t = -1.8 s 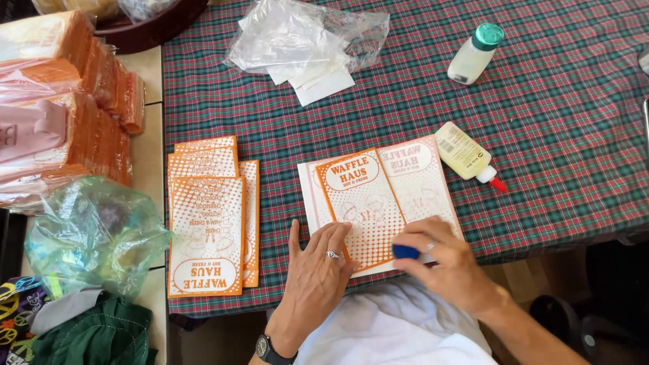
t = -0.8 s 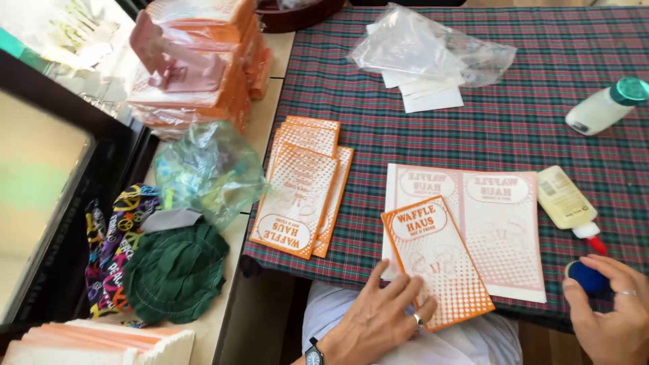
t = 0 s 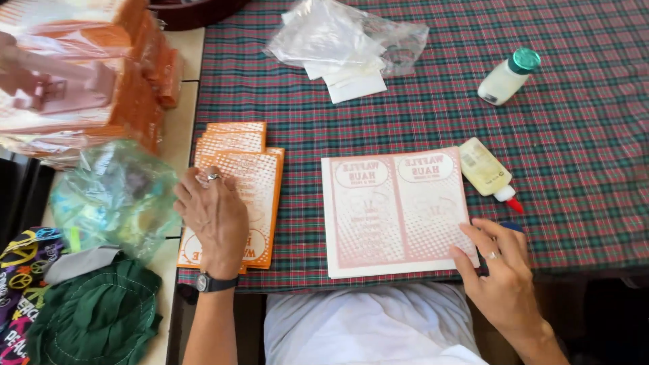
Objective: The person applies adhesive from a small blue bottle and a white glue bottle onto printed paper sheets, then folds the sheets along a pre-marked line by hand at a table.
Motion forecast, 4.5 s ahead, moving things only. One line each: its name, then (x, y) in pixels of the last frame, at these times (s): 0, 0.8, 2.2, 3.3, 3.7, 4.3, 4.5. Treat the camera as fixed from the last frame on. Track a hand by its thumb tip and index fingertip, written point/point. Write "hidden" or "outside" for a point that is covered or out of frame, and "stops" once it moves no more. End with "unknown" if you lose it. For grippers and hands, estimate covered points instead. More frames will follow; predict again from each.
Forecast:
stack of printed paper sheets: (399, 212) (400, 213) (407, 192) (411, 191) (410, 192) (375, 209) (375, 211)
left hand: (228, 180)/(213, 174) (357, 228)/(320, 200) (342, 218)/(336, 202) (340, 214)/(339, 203) (337, 212)/(338, 201) (330, 230)/(292, 195) (377, 273)/(371, 260)
right hand: (454, 249)/(463, 227) (460, 233)/(479, 201) (429, 214)/(433, 194) (426, 217)/(432, 200) (426, 217)/(435, 192) (420, 232)/(423, 213) (423, 238)/(426, 219)

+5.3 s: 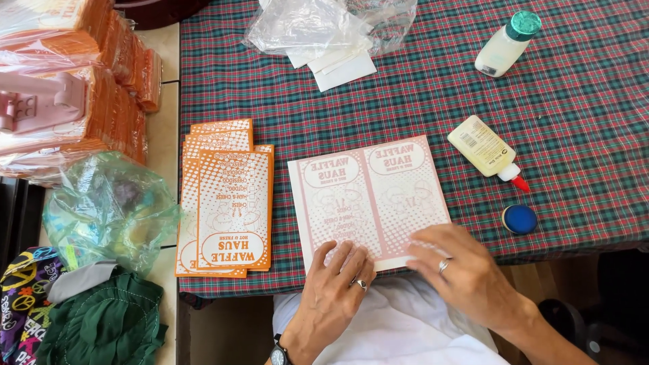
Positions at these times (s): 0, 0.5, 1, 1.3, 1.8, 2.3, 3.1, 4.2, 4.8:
left hand: (366, 263)/(366, 264) (371, 264)/(366, 262) (374, 266)/(369, 263) (372, 263)/(368, 262) (376, 263)/(367, 261) (369, 261)/(366, 259) (323, 274)/(313, 273) (322, 261)/(311, 266) (336, 271)/(335, 266)
right hand: (409, 258)/(411, 246) (403, 265)/(402, 259) (403, 265)/(400, 256) (402, 261)/(400, 253) (400, 250)/(403, 248) (388, 255)/(387, 256) (387, 260)/(388, 259) (384, 256)/(385, 253) (384, 256)/(388, 252)

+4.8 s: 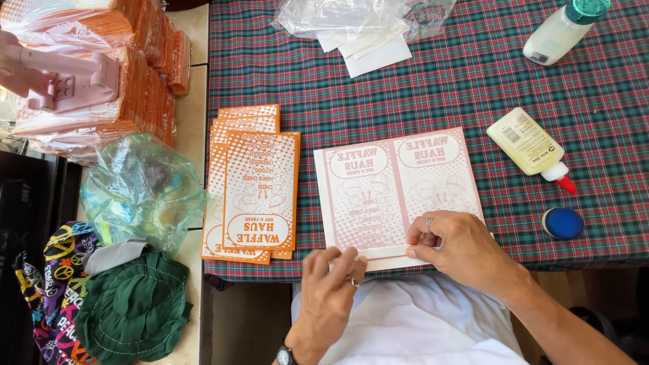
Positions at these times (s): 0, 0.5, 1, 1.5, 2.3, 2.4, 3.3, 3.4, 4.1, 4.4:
small blue-capped jar: (563, 223) (563, 223) (563, 223) (563, 223) (563, 223) (563, 223) (509, 235) (446, 252) (480, 247) (452, 252)
left hand: (360, 264)/(359, 260) (364, 289)/(376, 262) (388, 292)/(386, 257) (370, 279)/(397, 253) (365, 269)/(418, 247) (366, 270)/(418, 248) (366, 272)/(415, 246) (373, 274)/(414, 249) (376, 279)/(415, 249) (363, 287)/(375, 261)
right hand: (410, 252)/(414, 248) (410, 251)/(415, 249) (425, 251)/(429, 244) (424, 248)/(436, 243) (462, 246)/(467, 242) (461, 246)/(467, 242) (498, 250)/(507, 236) (439, 271)/(440, 257) (474, 262)/(474, 243) (446, 269)/(444, 251)

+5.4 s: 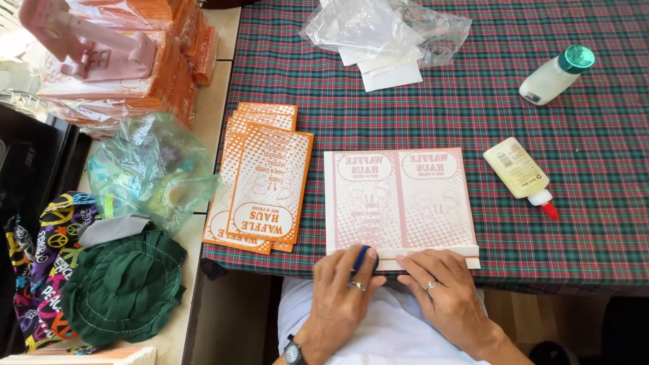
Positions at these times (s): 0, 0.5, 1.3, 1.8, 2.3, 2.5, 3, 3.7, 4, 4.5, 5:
small blue-capped jar: (365, 259) (314, 251) (308, 239) (304, 233) stops
single printed paper sheet: (400, 204) (402, 205) (405, 205) (407, 207) (408, 205) (395, 193) (396, 208) (392, 191) stops
left hand: (383, 280)/(373, 252) (324, 262)/(316, 243) (326, 243)/(318, 225) (345, 263)/(350, 251) (357, 258)/(347, 267) (368, 263)/(362, 277) (375, 268)/(386, 256) (389, 260)/(391, 273) (394, 258)/(400, 249) (438, 255)/(422, 259) (434, 253)/(420, 258)
right hand: (401, 277)/(399, 257) (403, 271)/(400, 260) (404, 272)/(402, 259) (406, 274)/(402, 261) (393, 264)/(394, 247) (406, 249)/(403, 244) (451, 243)/(443, 238) (457, 262)/(460, 254) (460, 256)/(460, 255) (449, 255)/(452, 255) (457, 258)/(458, 256)

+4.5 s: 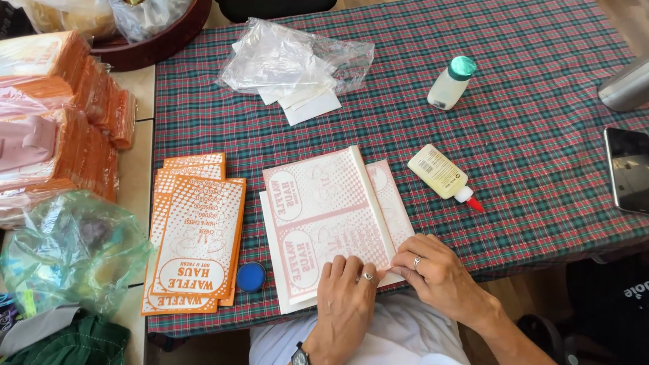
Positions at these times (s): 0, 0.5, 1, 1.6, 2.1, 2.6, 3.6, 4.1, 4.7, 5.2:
left hand: (381, 270)/(369, 277) (380, 268)/(367, 276) (382, 263)/(365, 273) (381, 262)/(363, 273) (377, 263)/(364, 265) (363, 282)/(345, 271) (301, 282)/(299, 274) (293, 298)/(305, 285) (330, 311)/(322, 287) (261, 292)/(249, 270)
right hand: (391, 267)/(394, 268) (400, 268)/(400, 267) (399, 267)/(401, 266) (397, 267)/(404, 269) (406, 289)/(389, 284) (396, 298)/(382, 280) (375, 294)/(367, 275) (377, 296)/(360, 281) stops

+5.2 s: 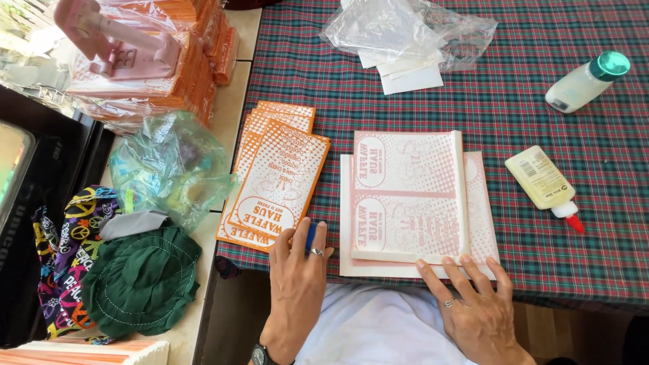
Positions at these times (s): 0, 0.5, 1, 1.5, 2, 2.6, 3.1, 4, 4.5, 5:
small blue-capped jar: (309, 236) hidden hidden hidden hidden hidden (481, 268) (450, 247) (471, 140) (480, 140)
single printed paper sheet: (409, 196) (409, 196) (411, 195) (408, 195) (410, 195) (410, 194) (413, 192) (398, 209) (395, 212) (397, 227)
left hand: (326, 248)/(321, 225) (384, 273)/(387, 254) (379, 268)/(379, 248) (405, 272)/(407, 252) (429, 279)/(428, 262) (435, 279)/(446, 258) (425, 280)/(417, 260) (436, 290)/(442, 281) (447, 285)/(444, 287) (447, 300)/(465, 295)
right hand: (436, 284)/(422, 266) (439, 285)/(425, 267) (454, 284)/(438, 264) (479, 281)/(455, 265) (479, 280)/(454, 265) (439, 289)/(437, 266) (472, 280)/(484, 268) (429, 250)/(445, 245) (457, 144)/(468, 129) (450, 226)/(451, 208)

